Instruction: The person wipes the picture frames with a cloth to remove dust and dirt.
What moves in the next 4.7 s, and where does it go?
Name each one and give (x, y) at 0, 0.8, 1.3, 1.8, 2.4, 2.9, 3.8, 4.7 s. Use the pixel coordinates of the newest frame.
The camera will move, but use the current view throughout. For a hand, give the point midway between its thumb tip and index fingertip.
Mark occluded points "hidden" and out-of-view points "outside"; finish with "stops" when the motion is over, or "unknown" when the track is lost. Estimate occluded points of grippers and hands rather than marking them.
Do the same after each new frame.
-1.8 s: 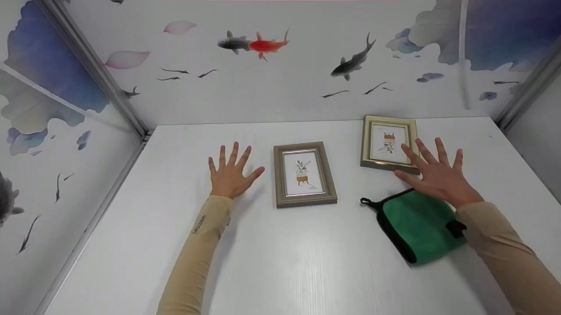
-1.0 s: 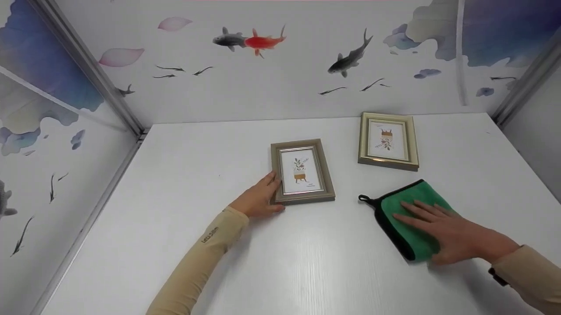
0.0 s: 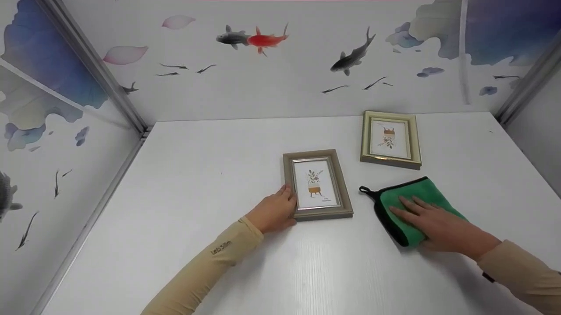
grey-brown picture frame: (316, 184) (335, 203) (347, 214) stops
green cloth with black trim: (415, 211) (413, 171) (350, 152) (344, 170) (316, 171) (324, 168) (332, 168) (346, 180)
left hand: (299, 208) (315, 226) (323, 245) (323, 245) (319, 249) stops
right hand: (409, 223) (414, 164) (360, 158) (346, 178) (311, 182) (326, 178) (329, 182) (351, 192)

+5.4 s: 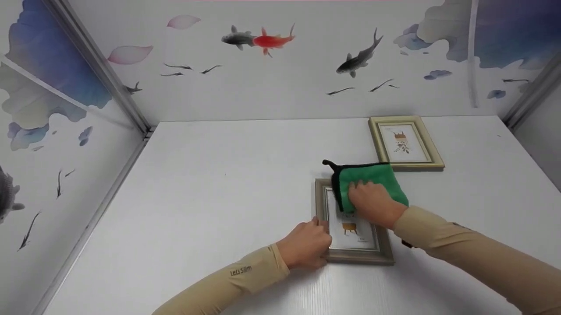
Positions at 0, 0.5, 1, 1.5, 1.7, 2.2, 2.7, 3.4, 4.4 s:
grey-brown picture frame: (353, 220) (352, 220) (351, 219) (343, 213) (343, 213) (340, 210) (339, 209) stops
green cloth with black trim: (367, 186) (331, 184) (354, 170) (360, 165) (362, 170) (378, 206) (380, 216) (375, 192) (389, 226)
left hand: (323, 251) (323, 251) (320, 250) (315, 243) (316, 243) (319, 240) (318, 237) stops
right hand: (358, 197) (334, 196) (355, 181) (360, 172) (363, 176) (374, 211) (375, 220) (375, 197) (386, 224)

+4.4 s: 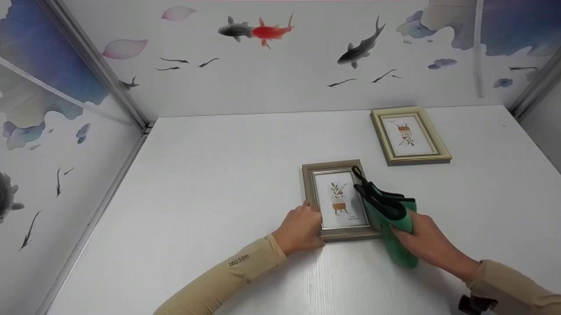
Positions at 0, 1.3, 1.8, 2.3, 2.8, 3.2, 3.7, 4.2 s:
green cloth with black trim: (392, 220) (364, 164) (373, 204) (373, 196) (362, 173) (341, 173) (336, 181) (373, 185)
right hand: (389, 219) (370, 178) (385, 222) (378, 211) (359, 188) (337, 189) (343, 198) (364, 194)

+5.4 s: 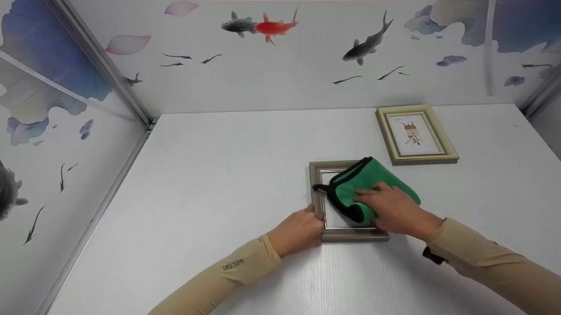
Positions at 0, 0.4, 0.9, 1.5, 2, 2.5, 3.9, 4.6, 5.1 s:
green cloth with black trim: (368, 190) (379, 204) (379, 205) (362, 201) (347, 209) (384, 211) (380, 219) (331, 241) (358, 247)
left hand: (323, 231) (324, 234) (315, 172) (320, 164) (323, 165) stops
right hand: (367, 207) (368, 217) (367, 219) (354, 219) (352, 229) (381, 234) (381, 238) (337, 260) (359, 264)

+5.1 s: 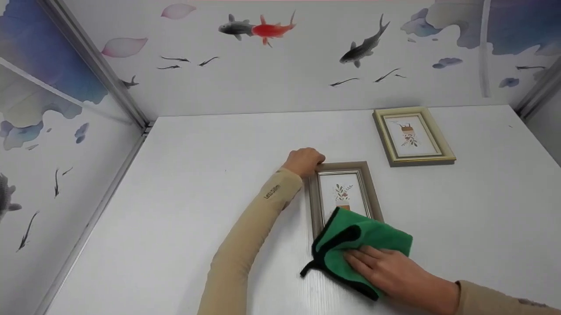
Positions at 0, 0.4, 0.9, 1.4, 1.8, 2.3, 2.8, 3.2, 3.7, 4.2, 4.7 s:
green cloth with black trim: (358, 249) (381, 248) (334, 248) (359, 247) (393, 239) (358, 235) (339, 215) (336, 194) (352, 225) (342, 196) (339, 221)
right hand: (358, 266) (382, 267) (336, 266) (365, 262) (402, 255) (359, 255) (330, 228) (327, 206) (349, 238) (333, 205) (325, 235)

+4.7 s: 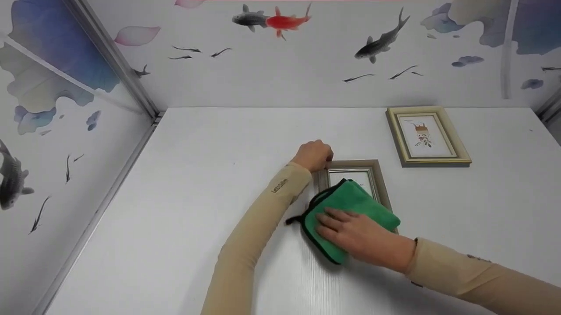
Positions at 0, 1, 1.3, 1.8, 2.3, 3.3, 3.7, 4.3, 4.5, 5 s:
green cloth with black trim: (347, 220) (340, 201) (344, 235) (339, 206) (339, 200) (371, 187) (374, 170) (349, 195) (350, 191) (350, 163)
left hand: (332, 164) (333, 166) (335, 165) (335, 165) (333, 166) (326, 204) (343, 239) (341, 238) (339, 236) (337, 234)
right hand: (332, 234) (319, 213) (323, 243) (319, 215) (321, 218) (379, 192) (383, 171) (342, 205) (343, 201) (343, 173)

